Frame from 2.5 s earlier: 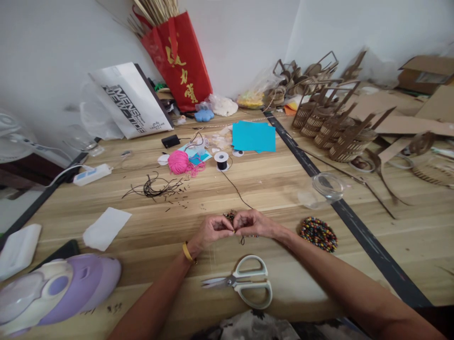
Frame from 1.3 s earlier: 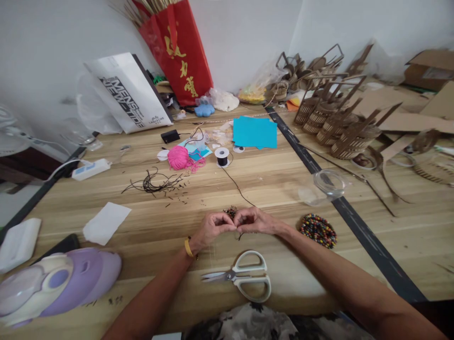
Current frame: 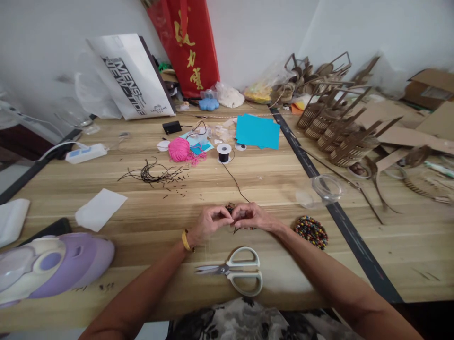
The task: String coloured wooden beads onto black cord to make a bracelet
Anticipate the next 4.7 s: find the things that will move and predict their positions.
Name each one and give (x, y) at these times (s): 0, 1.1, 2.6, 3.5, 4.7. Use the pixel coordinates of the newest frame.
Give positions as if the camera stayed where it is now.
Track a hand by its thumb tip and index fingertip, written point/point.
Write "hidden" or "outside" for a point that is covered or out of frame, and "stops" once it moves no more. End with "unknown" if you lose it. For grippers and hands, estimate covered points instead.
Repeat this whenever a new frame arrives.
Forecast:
black cord with strung beads: (238, 229) (239, 227) (249, 225) (250, 225) (242, 228)
left hand: (235, 221)/(231, 223) (234, 221)/(231, 223) (223, 214)/(225, 215) (231, 219)/(230, 219) (231, 219)/(228, 216)
right hand: (235, 226)/(234, 222) (234, 223)/(234, 221) (246, 213)/(245, 210) (244, 212)/(243, 211) (235, 222)/(238, 222)

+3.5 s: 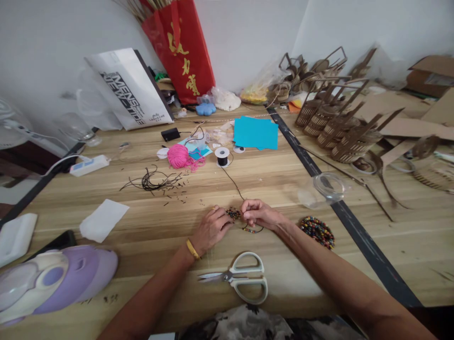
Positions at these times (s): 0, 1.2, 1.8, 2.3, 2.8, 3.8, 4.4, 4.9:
black cord with strung beads: (251, 230) (243, 233) stops
right hand: (244, 217)/(244, 215) (236, 227)/(239, 227) (235, 228)/(239, 228) (235, 228)/(238, 228) (235, 229)/(238, 228) (235, 229)/(238, 228) (235, 231)/(236, 227) (236, 232)/(238, 230)

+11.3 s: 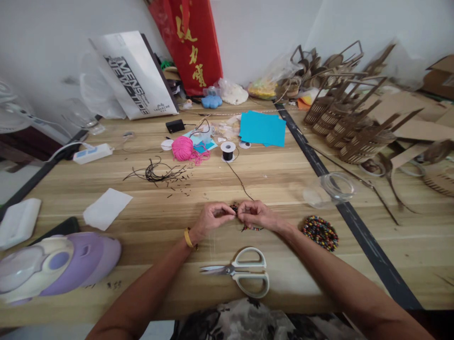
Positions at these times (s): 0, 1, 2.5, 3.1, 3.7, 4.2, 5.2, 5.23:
right hand: (238, 218)/(241, 219) (239, 218)/(241, 219) (239, 219)/(240, 220) (239, 220)/(239, 218) (238, 220)/(243, 221) (238, 222)/(239, 221) (245, 203)/(246, 206) (245, 202)/(247, 205)

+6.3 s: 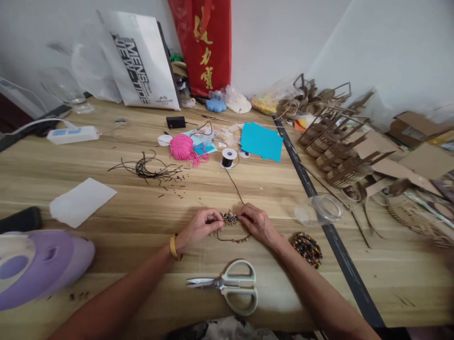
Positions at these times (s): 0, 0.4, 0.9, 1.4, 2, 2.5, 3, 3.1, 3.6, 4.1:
black cord with strung beads: (238, 240) (235, 238) (232, 236) stops
right hand: (239, 217)/(238, 220) (238, 217)/(235, 219) (238, 217)/(237, 218) (235, 226)/(234, 225) (234, 227)/(234, 226) (233, 227)/(232, 226) stops

